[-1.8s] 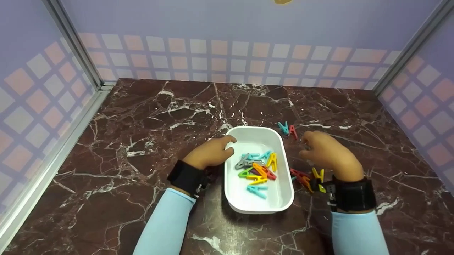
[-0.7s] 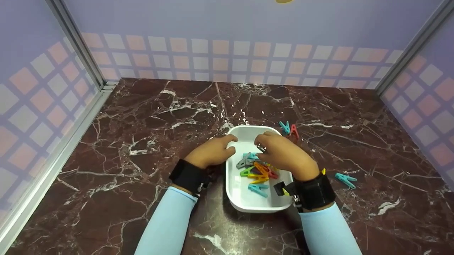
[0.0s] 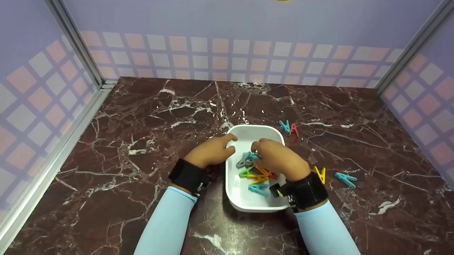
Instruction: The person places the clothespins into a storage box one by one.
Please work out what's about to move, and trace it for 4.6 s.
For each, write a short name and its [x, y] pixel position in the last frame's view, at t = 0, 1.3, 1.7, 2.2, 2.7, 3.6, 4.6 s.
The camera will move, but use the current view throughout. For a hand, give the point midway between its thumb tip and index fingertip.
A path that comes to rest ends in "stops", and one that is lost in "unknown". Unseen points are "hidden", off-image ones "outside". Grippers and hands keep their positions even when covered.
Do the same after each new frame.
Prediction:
teal clothespin: [345, 179] [345, 179] [345, 179] [347, 181] [339, 170] [334, 162] [303, 148]
right hand: [251, 156] [270, 137] [304, 145] [335, 170] [334, 163] [333, 166] [302, 149]

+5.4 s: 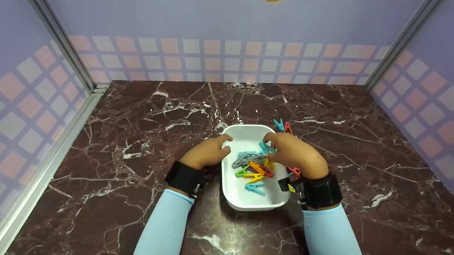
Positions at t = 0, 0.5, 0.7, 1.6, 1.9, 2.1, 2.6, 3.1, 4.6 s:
teal clothespin: [265, 148] [260, 149] [259, 149] [259, 151] [258, 150] [256, 151] stops
right hand: [263, 148] [257, 150] [256, 151] [256, 151] [255, 150] [253, 152] [253, 154] [251, 154] [282, 141]

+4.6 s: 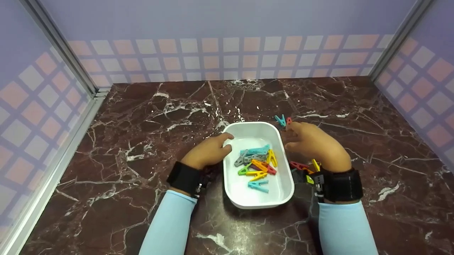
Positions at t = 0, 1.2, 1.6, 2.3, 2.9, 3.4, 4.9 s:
red clothespin: [298, 166] hidden hidden [287, 150] [289, 147] [288, 141] [255, 151]
right hand: [284, 138] [290, 154] [287, 154] [286, 151] [291, 149] [288, 143] [252, 151]

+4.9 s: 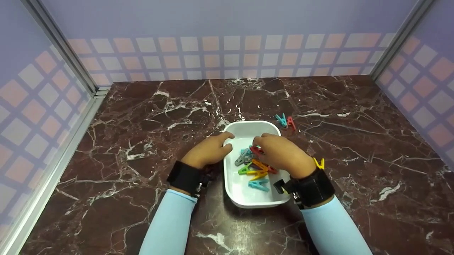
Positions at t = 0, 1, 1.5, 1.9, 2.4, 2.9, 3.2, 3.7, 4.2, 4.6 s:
right hand: [253, 150] [251, 148] [256, 145] [268, 137] [281, 148] [273, 155] [276, 156] [277, 157] [285, 147] [287, 150]

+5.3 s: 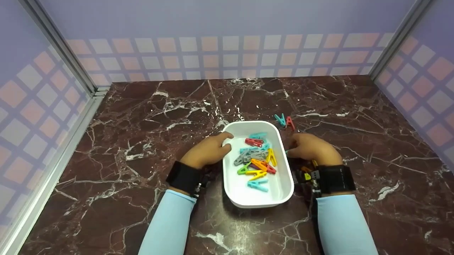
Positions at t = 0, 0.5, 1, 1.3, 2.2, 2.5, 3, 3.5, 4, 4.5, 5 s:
teal clothespin: [287, 152] [287, 150] [288, 148] [287, 147] [285, 138] [284, 137] [265, 142] [254, 148] stops
right hand: [286, 148] [284, 148] [284, 148] [284, 149] [284, 140] [282, 138] [261, 142] [250, 149] [249, 148] [251, 148] [262, 140]

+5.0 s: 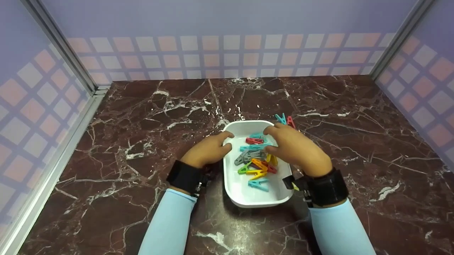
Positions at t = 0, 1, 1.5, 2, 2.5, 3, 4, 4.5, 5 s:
yellow clothespin: [318, 164] [318, 164] [318, 164] [309, 165] [303, 161] [302, 167] [290, 144] [277, 135] [256, 139]
right hand: [262, 140] [300, 148] [303, 155] [295, 149] [294, 143] [291, 148] [288, 141] [273, 131] [254, 136]

